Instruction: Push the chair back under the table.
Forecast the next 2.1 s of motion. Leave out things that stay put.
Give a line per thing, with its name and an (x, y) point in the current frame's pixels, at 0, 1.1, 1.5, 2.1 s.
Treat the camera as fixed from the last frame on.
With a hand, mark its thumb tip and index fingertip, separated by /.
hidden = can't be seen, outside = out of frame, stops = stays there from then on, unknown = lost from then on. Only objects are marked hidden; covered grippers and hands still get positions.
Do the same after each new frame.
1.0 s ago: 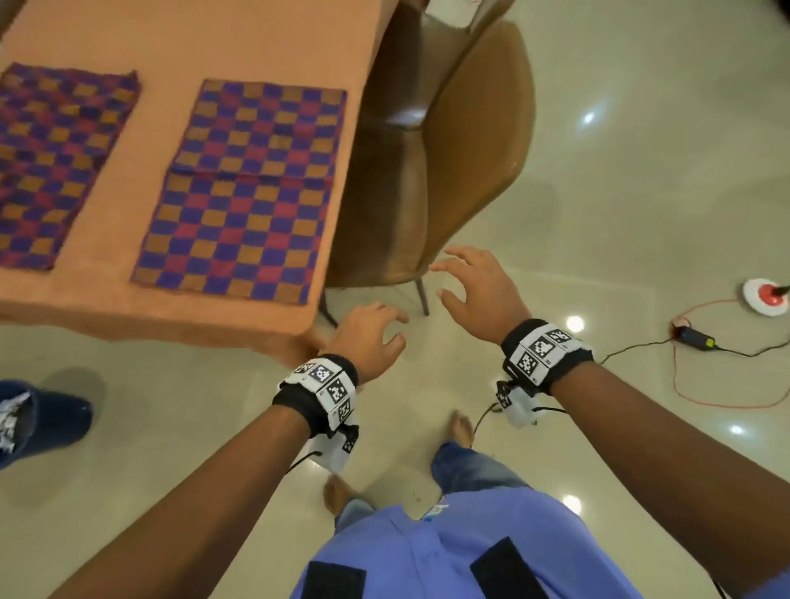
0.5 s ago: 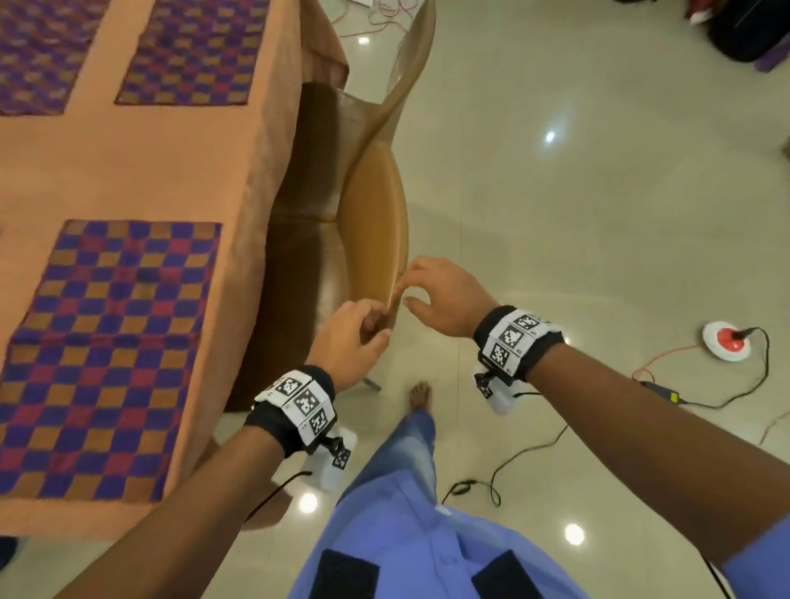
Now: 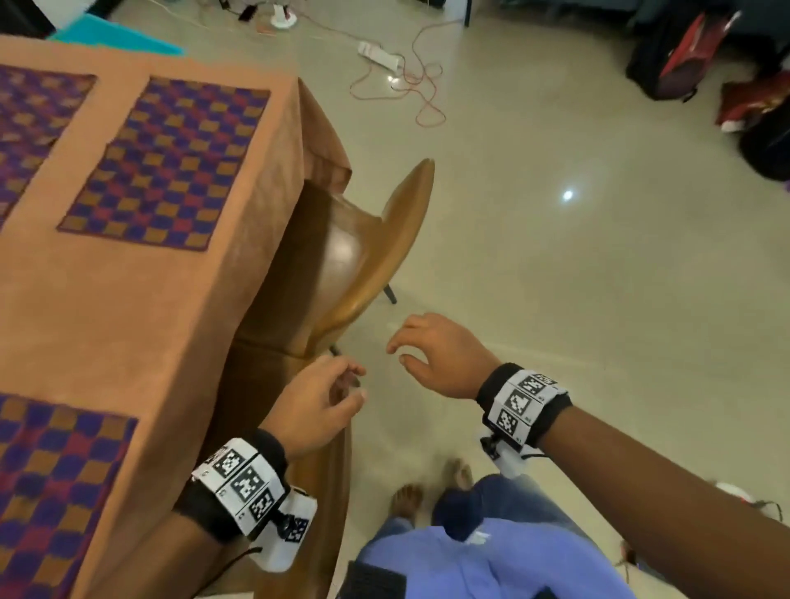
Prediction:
left hand: (364, 392)/(368, 372) (352, 71)/(341, 77) (287, 79)/(267, 88) (268, 101)/(240, 117)
right hand: (404, 356)/(391, 352) (367, 65)/(363, 75) (285, 58)/(271, 65) (257, 88)/(230, 103)

